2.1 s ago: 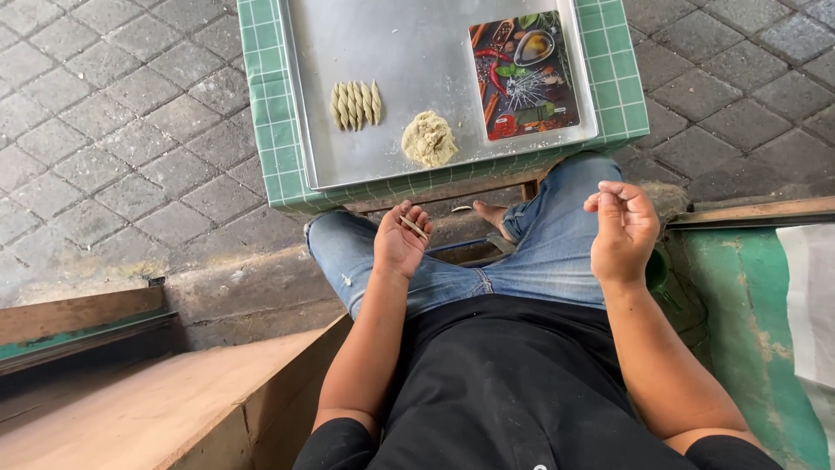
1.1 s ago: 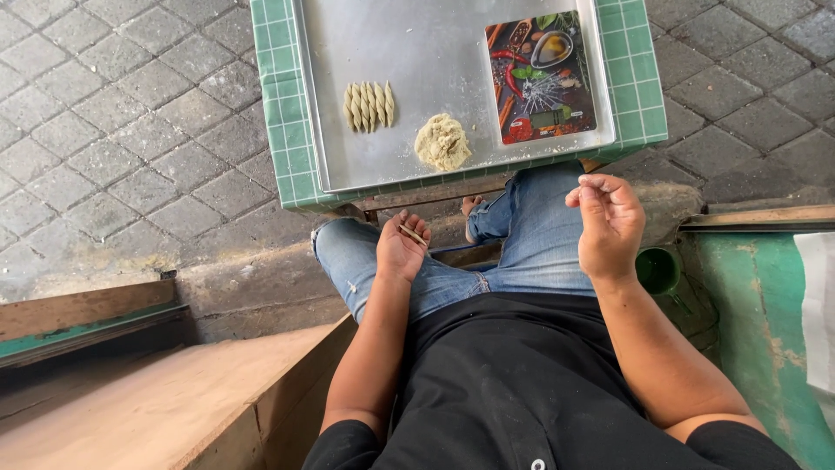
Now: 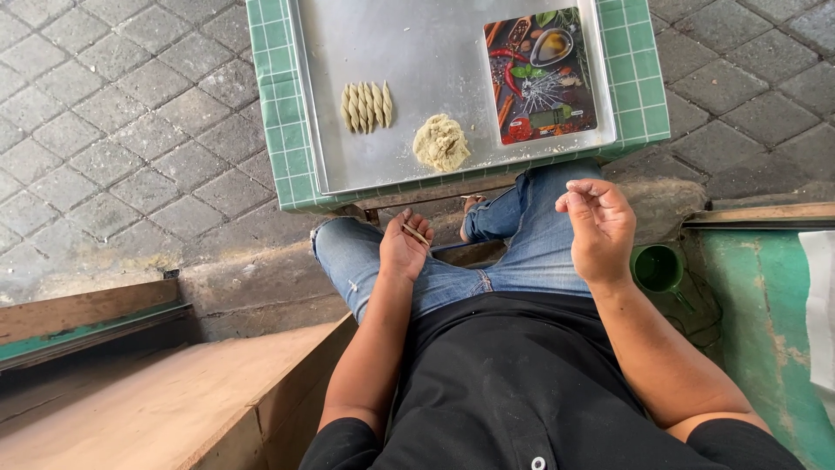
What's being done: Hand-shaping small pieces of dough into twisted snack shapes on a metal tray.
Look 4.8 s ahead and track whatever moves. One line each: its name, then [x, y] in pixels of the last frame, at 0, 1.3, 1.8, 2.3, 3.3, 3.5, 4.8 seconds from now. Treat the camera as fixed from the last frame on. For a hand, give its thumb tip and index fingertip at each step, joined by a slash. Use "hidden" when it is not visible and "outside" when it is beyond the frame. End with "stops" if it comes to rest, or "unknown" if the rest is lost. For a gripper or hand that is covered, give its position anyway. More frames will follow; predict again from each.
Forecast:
left hand: [402, 215]/[411, 212] [400, 219]/[408, 215] [391, 225]/[398, 220] [396, 219]/[404, 214] [402, 225]/[395, 228] [404, 220]/[396, 222] [503, 227]/[497, 222]
right hand: [573, 194]/[571, 191] [563, 188]/[558, 182] [571, 178]/[565, 173] [568, 187]/[562, 180] [589, 225]/[589, 212] [599, 229]/[597, 215] [507, 224]/[500, 215]

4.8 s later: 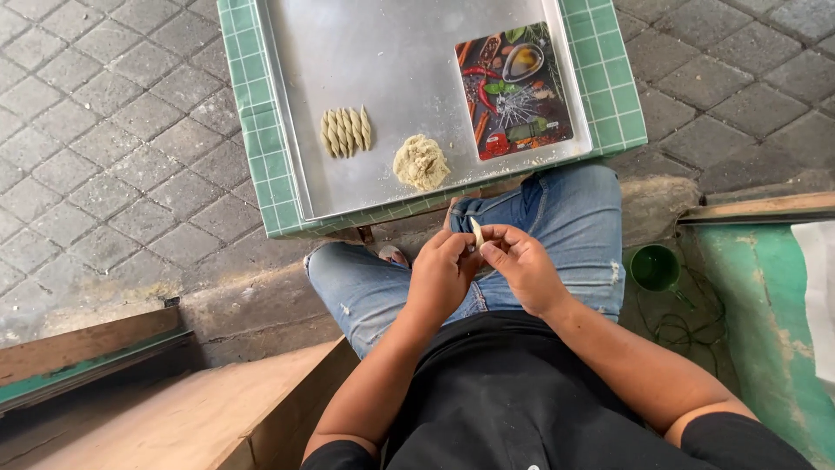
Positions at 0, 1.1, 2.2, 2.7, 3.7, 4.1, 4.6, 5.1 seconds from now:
tapered dough strip: [476, 232] [519, 217] hidden hidden [393, 189] [410, 75] hidden hidden
left hand: [480, 246]/[474, 240] [402, 96]/[403, 85] [393, 243]/[438, 143] [384, 264]/[389, 166] [329, 198]/[378, 136] [306, 226]/[340, 174] [306, 215]/[338, 164] [333, 210]/[397, 130]
right hand: [483, 242]/[477, 233] [520, 225]/[520, 222] [436, 143]/[466, 83] [406, 196]/[420, 110] [403, 191]/[405, 186] [410, 78]/[413, 75] [383, 136]/[381, 122] [387, 203]/[377, 103]

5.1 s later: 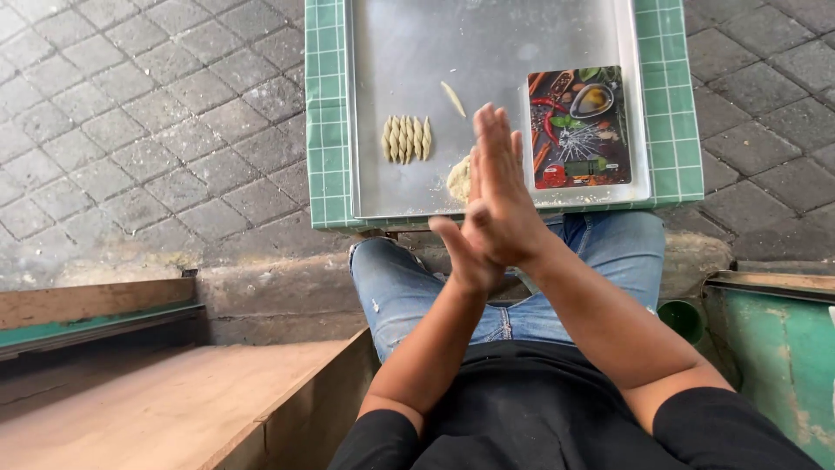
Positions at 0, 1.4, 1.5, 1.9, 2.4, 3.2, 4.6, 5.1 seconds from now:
tapered dough strip: [453, 98] [453, 98] [453, 98] [453, 98] [453, 98] [458, 114] [520, 242] [506, 243]
tapered dough strip: hidden [469, 216] [470, 215] [469, 73] [453, 91] [466, 114] [510, 239] [502, 240]
left hand: [409, 212]/[484, 146] [417, 205]/[487, 157] [417, 201]/[480, 154] [398, 190]/[437, 163] [411, 248]/[446, 238] [464, 256]/[482, 256] [498, 233]/[508, 226] [495, 236]/[503, 232]
right hand: [477, 215]/[477, 117] [476, 231]/[483, 205] [465, 231]/[470, 208] [475, 81]/[475, 85] [458, 102]/[463, 96] [470, 126]/[470, 114] [531, 244]/[518, 234] [517, 248]/[512, 239]

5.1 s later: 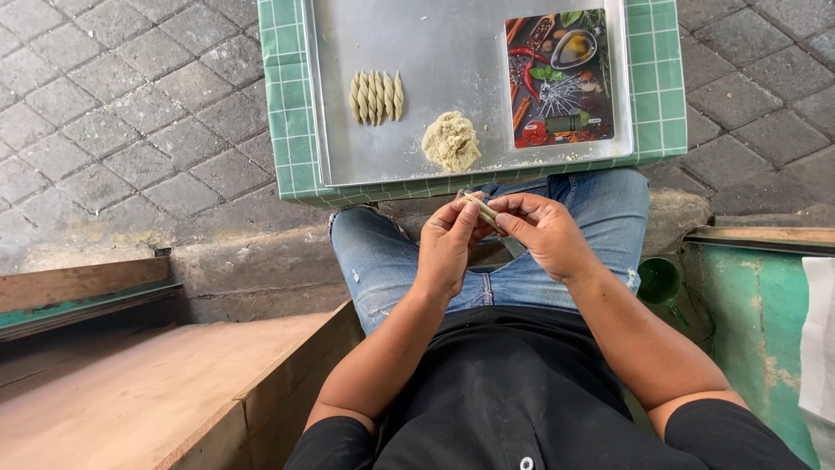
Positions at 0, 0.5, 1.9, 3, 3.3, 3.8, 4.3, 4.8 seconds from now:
tapered dough strip: [480, 210] [487, 207] [501, 223] [500, 229] [505, 229] [508, 232] [510, 234] [506, 241]
tapered dough strip: [481, 206] [490, 205] [504, 222] [502, 228] [506, 229] [509, 233] [509, 234] [506, 243]
left hand: [474, 203]/[482, 198] [477, 206]/[486, 201] [482, 223]/[478, 222] [482, 230]/[482, 224] [484, 233]/[482, 224] [484, 230]/[483, 228] [492, 236]/[488, 226] [487, 246]/[483, 228]
right hand: [497, 214]/[492, 205] [485, 214]/[491, 199] [505, 233]/[505, 218] [515, 233]/[504, 223] [511, 239]/[508, 222] [511, 245]/[509, 228] [511, 246]/[513, 227] [517, 250]/[519, 243]

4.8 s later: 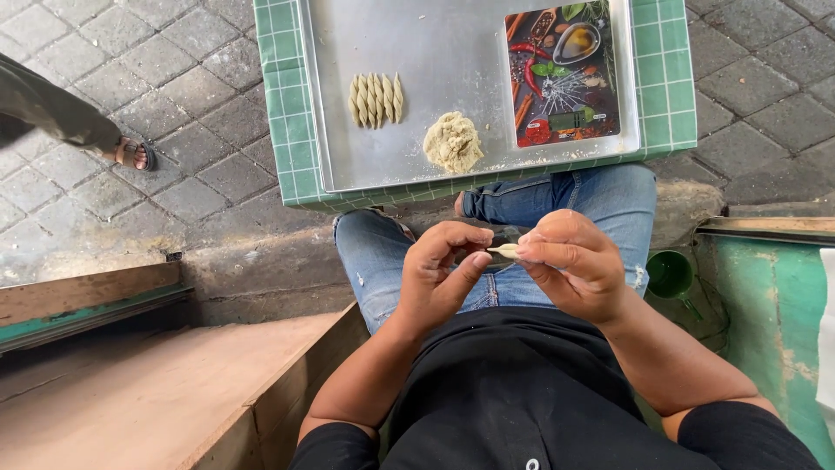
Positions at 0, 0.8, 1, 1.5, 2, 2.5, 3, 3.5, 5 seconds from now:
tapered dough strip: [506, 251] [505, 255] [508, 255] [509, 251] [517, 248] [499, 238] [484, 236] [482, 237] [499, 251]
tapered dough strip: [508, 249] [505, 252] [508, 252] [509, 249] [517, 245] [501, 235] [484, 233] [483, 235] [500, 251]
left hand: [488, 253]/[484, 235] [487, 248]/[491, 237] [500, 256]/[497, 244] [500, 253]/[496, 228] [502, 250]/[504, 238] [490, 231]/[493, 219] [479, 235]/[478, 224] [481, 232]/[481, 225] [487, 234]/[490, 226]
right hand: [519, 256]/[521, 250] [519, 256]/[518, 260] [518, 254]/[518, 256] [515, 256]/[518, 241] [516, 257]/[516, 238] [491, 251]/[503, 222] [485, 243]/[482, 241] [487, 247]/[488, 221] [501, 229]/[495, 234]

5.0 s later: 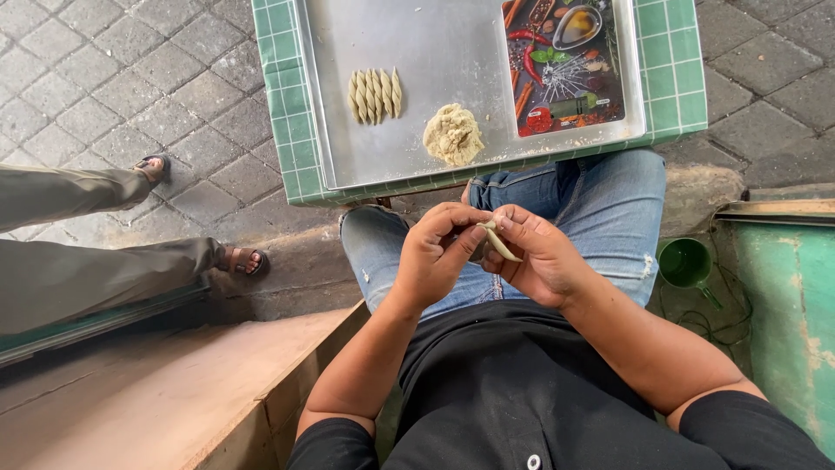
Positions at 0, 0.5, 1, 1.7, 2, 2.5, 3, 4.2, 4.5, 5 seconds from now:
tapered dough strip: [497, 242] [481, 229] [474, 216] [476, 217] [474, 223] [476, 223] [471, 212] [470, 212] [472, 209] [472, 219]
tapered dough strip: [498, 242] [482, 228] [476, 215] [477, 216] [476, 221] [478, 223] [472, 211] [471, 211] [473, 207] [473, 216]
left hand: [483, 225]/[486, 216] [477, 219]/[481, 213] [472, 214]/[477, 209] [471, 213]/[475, 208] [472, 211]/[476, 207] [477, 216]/[473, 207] [470, 208]/[464, 201] [470, 212]/[465, 199] [474, 216]/[462, 186] [471, 226]/[461, 195]
right hand: [500, 220]/[494, 224] [518, 212]/[480, 223] [471, 229]/[484, 213] [483, 222]/[489, 203] [487, 213]/[486, 206] [487, 212]/[487, 209] [475, 244]/[498, 206] [481, 219]/[480, 208] [479, 217]/[481, 208] [483, 224]/[486, 213]

